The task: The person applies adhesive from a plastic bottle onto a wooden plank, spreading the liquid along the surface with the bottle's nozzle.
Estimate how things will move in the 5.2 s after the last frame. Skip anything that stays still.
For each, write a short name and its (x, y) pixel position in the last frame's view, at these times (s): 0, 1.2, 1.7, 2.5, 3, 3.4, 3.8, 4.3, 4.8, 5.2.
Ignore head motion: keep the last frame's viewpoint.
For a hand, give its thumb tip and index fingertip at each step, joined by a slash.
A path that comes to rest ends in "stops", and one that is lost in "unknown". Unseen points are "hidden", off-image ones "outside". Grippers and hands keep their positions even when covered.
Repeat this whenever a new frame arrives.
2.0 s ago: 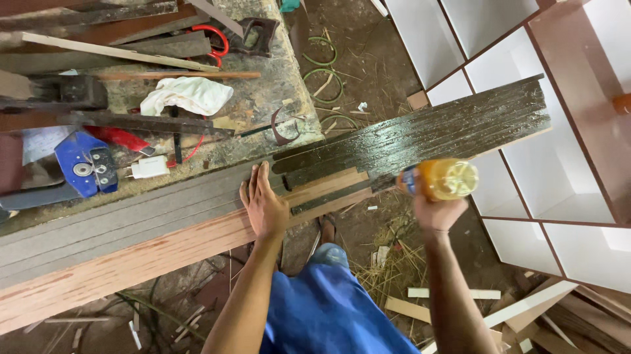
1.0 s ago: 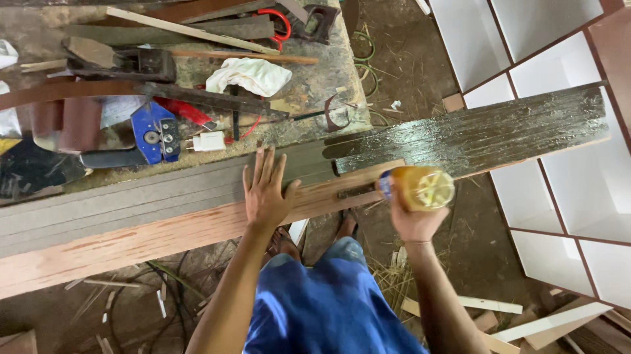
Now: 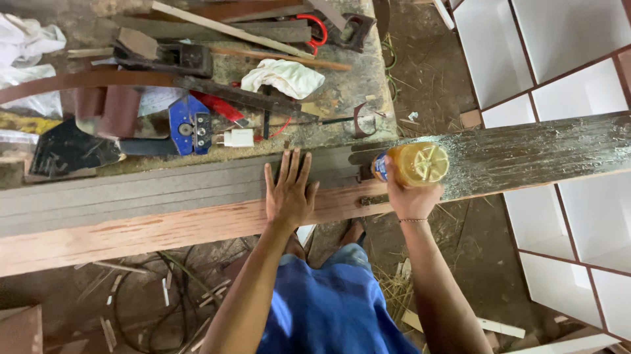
plastic bottle of amber adhesive with blue label: (412, 164) (404, 168) (426, 162) (326, 169) (357, 154) (422, 130) (363, 148) (313, 165) (332, 197) (311, 197)
left hand: (318, 183)/(309, 155) (296, 178)/(296, 152) (291, 181)/(294, 152) (291, 184)/(294, 155) (290, 181)/(293, 158) (291, 180)/(292, 158) (256, 187)/(254, 173) (231, 193)/(230, 172) (235, 204)/(229, 175) (233, 202)/(225, 176)
right hand: (387, 167)/(413, 160) (384, 167)/(417, 156) (399, 164)/(427, 155) (319, 181)/(340, 154) (342, 159)/(363, 142) (392, 140)/(418, 130) (338, 153)/(363, 148) (288, 164)/(310, 160) (315, 173)/(337, 179) (279, 185)/(304, 184)

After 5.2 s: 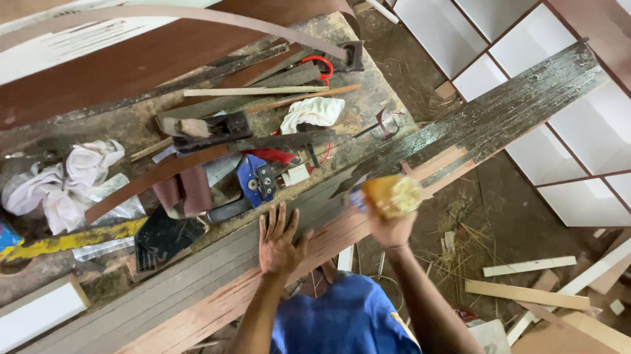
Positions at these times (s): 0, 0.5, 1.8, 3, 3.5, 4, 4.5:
plastic bottle of amber adhesive with blue label: (388, 196) (428, 167) (307, 205) (437, 166) (397, 180) (307, 228) (226, 289)
left hand: (312, 229)/(296, 210) (312, 229)/(298, 212) (313, 230)/(293, 209) (312, 230)/(292, 212) (245, 256)/(243, 243) (217, 275)/(203, 259) (198, 291)/(175, 280)
right hand: (357, 196)/(376, 188) (398, 172)/(419, 173) (307, 205)/(316, 187) (411, 171)/(427, 171) (370, 187)/(389, 175) (310, 219)/(305, 218) (246, 278)/(252, 258)

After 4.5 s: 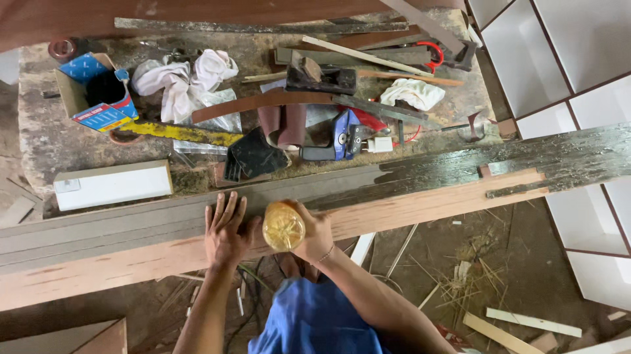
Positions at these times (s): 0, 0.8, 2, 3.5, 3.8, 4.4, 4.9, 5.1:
plastic bottle of amber adhesive with blue label: (284, 225) (389, 168) (315, 215) (324, 192) (292, 200) (301, 208) (290, 223) (286, 229)
left hand: (261, 217)/(246, 199) (259, 217)/(244, 201) (252, 215)/(241, 200) (133, 245)/(119, 221) (133, 246)/(114, 215) (127, 240)/(102, 217) (126, 245)/(122, 212) (128, 242)/(123, 209)
right hand: (303, 222)/(316, 206) (360, 184)/(377, 170) (314, 227)/(329, 198) (300, 197)/(313, 194) (259, 198)/(294, 192) (275, 210)/(306, 200) (266, 213)/(302, 209) (264, 211)/(300, 211)

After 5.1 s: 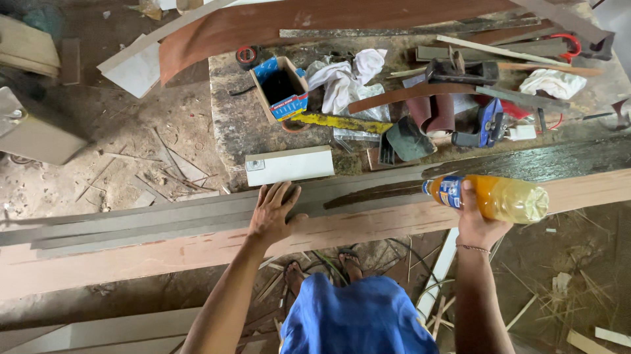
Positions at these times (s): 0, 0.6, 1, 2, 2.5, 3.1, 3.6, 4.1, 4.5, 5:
plastic bottle of amber adhesive with blue label: (488, 198) (508, 199) (511, 195) (521, 175) (466, 189) (486, 184) (454, 184) (441, 180) (546, 152) (364, 179)
left hand: (305, 218)/(301, 189) (303, 214)/(300, 188) (304, 213)/(277, 187) (301, 214)/(283, 190) (299, 216)/(281, 189) (293, 210)/(280, 191) (286, 213)/(273, 190) (288, 216)/(289, 205) (294, 218)/(273, 194) (303, 212)/(283, 188)
right hand: (466, 181)/(500, 182) (488, 183)/(518, 186) (541, 207)/(532, 187) (481, 175)/(499, 179) (443, 194)/(462, 181) (462, 191)/(488, 181) (439, 196)/(465, 182) (461, 179)/(456, 160) (512, 156)/(524, 156) (354, 193)/(365, 178)

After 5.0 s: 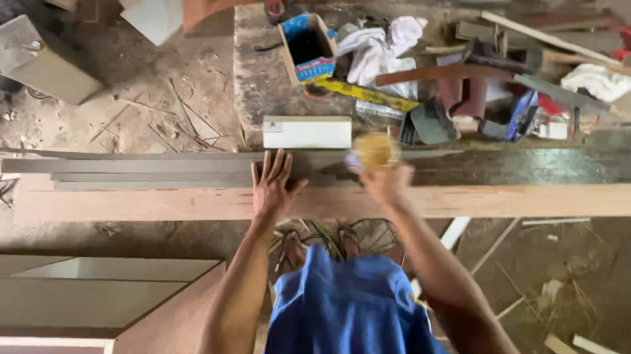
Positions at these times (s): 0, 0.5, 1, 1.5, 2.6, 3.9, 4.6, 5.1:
plastic bottle of amber adhesive with blue label: (374, 154) (327, 161) (533, 132) (524, 151) outside outside (403, 150) (404, 154)
left hand: (308, 179)/(291, 152) (308, 176)/(291, 152) (311, 179)/(293, 153) (306, 177)/(292, 153) (416, 153)/(407, 149) (618, 182)/(625, 145) (297, 170)/(282, 154) (291, 167)/(274, 148)
right hand: (361, 167)/(374, 154) (330, 164)/(339, 159) (501, 128)/(522, 129) (499, 149)/(522, 147) outside outside (387, 160)/(397, 135) (375, 159)/(381, 146)

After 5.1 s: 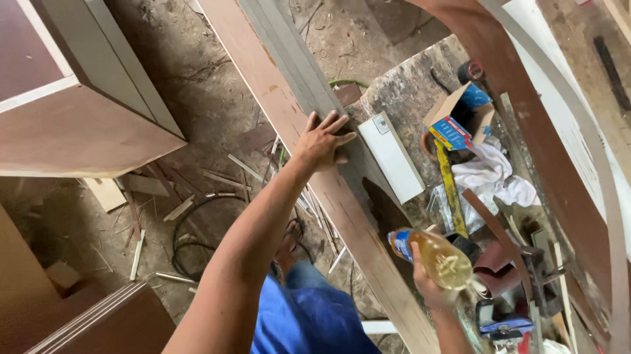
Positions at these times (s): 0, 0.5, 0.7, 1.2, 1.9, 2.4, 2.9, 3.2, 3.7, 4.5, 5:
plastic bottle of amber adhesive with blue label: (432, 257) (431, 264) (384, 180) (409, 190) (399, 157) (409, 189) (420, 225) (387, 186) (371, 147) outside outside
left hand: (349, 161)/(356, 135) (347, 160)/(358, 132) (345, 156)/(355, 133) (345, 157)/(355, 129) (344, 154)/(354, 128) (316, 191)/(307, 170) (254, 211)/(240, 196) (298, 181)/(290, 160) (297, 148)/(291, 127) (285, 75)/(287, 62) (273, 77)/(267, 47)
right hand: (408, 233)/(426, 231) (405, 242)/(410, 230) (376, 186)/(382, 181) (401, 198)/(410, 199) (386, 157)/(396, 145) (386, 176)/(400, 176) (398, 211)/(407, 203) (375, 195)/(387, 192) (347, 143)/(365, 151) outside outside

